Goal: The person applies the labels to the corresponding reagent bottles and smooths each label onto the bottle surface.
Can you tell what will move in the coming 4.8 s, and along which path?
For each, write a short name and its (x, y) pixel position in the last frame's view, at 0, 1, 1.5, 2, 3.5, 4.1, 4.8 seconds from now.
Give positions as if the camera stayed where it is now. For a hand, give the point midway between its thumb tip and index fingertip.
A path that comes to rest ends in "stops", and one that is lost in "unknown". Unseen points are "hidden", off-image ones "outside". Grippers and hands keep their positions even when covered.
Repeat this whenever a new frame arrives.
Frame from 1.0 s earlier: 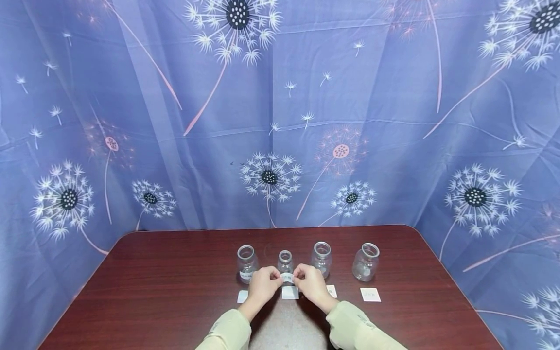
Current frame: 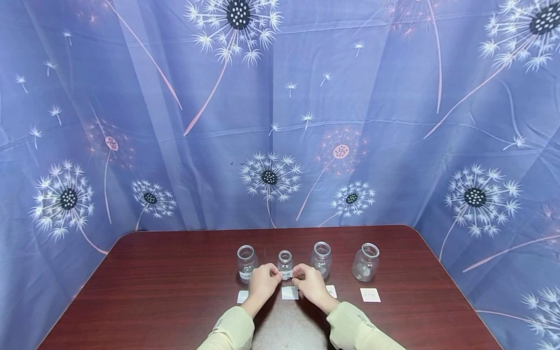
left hand: (283, 276) (285, 265) (285, 266) (284, 265) (283, 266) (282, 267) (289, 260)
right hand: (296, 278) (290, 265) (290, 266) (292, 265) (292, 266) (290, 270) (301, 269)

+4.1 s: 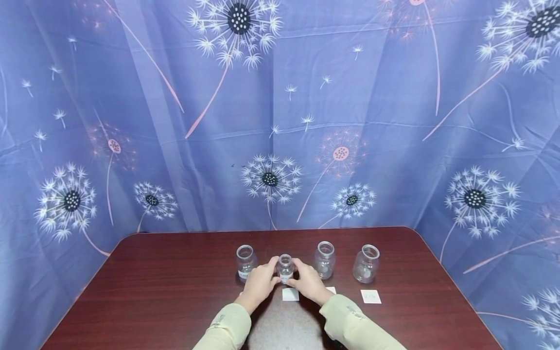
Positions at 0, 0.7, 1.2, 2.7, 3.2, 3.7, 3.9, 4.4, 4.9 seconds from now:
left hand: (283, 268) (290, 262) (311, 265) (326, 296) (327, 295) (325, 293) (326, 290) (328, 287) (327, 284)
right hand: (290, 271) (301, 270) (320, 284) (335, 294) (336, 294) (339, 291) (340, 291) (341, 290) (338, 295)

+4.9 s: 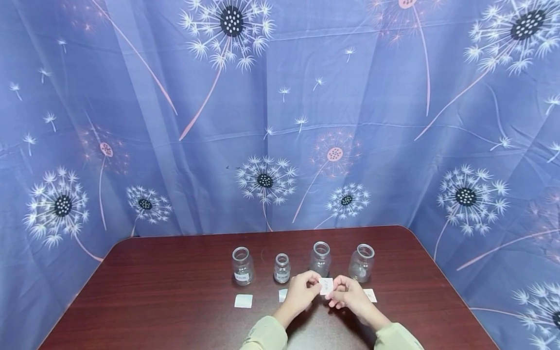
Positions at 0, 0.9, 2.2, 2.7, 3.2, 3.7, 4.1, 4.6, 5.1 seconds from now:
right hand: (334, 295) (332, 281) (334, 277) (333, 279) (328, 281) (333, 281) stops

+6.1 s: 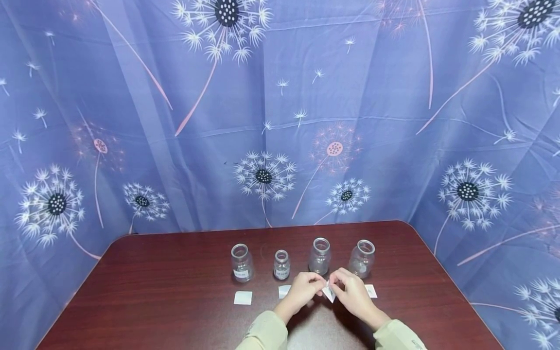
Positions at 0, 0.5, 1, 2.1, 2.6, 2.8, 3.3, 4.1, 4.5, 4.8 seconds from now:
white handwritten adhesive label: (329, 291) (330, 291) (329, 288) (341, 279) (343, 280) (341, 281) (339, 284) (328, 280) (326, 276) (325, 270)
left hand: (329, 284) (329, 283) (328, 280) (328, 282) (325, 288) (324, 288) (332, 276) (324, 278) (322, 275) (322, 272)
right hand: (334, 286) (334, 286) (334, 283) (349, 274) (350, 274) (348, 275) (340, 278) (339, 277) (336, 276) (335, 272)

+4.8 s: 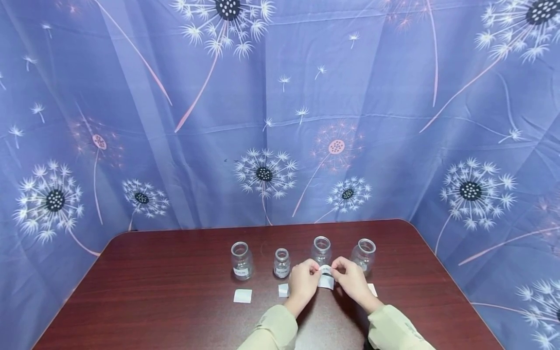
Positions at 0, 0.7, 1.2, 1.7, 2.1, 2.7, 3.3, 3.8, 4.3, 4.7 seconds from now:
left hand: (323, 271) (320, 268) (317, 267) (316, 266) (317, 255) stops
right hand: (336, 271) (334, 266) (334, 266) (332, 257) (329, 254) (328, 255) (331, 256) stops

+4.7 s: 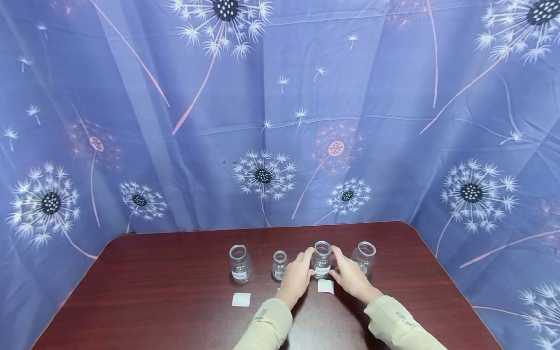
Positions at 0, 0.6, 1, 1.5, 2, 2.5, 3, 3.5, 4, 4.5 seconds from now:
left hand: (317, 260) (318, 262) (319, 260) (320, 262) (321, 259) (344, 256) (362, 281) (366, 291) (365, 295) (364, 295)
right hand: (333, 260) (333, 261) (333, 260) (334, 261) (336, 262) (359, 262) (370, 285) (371, 293) (375, 295) (377, 294)

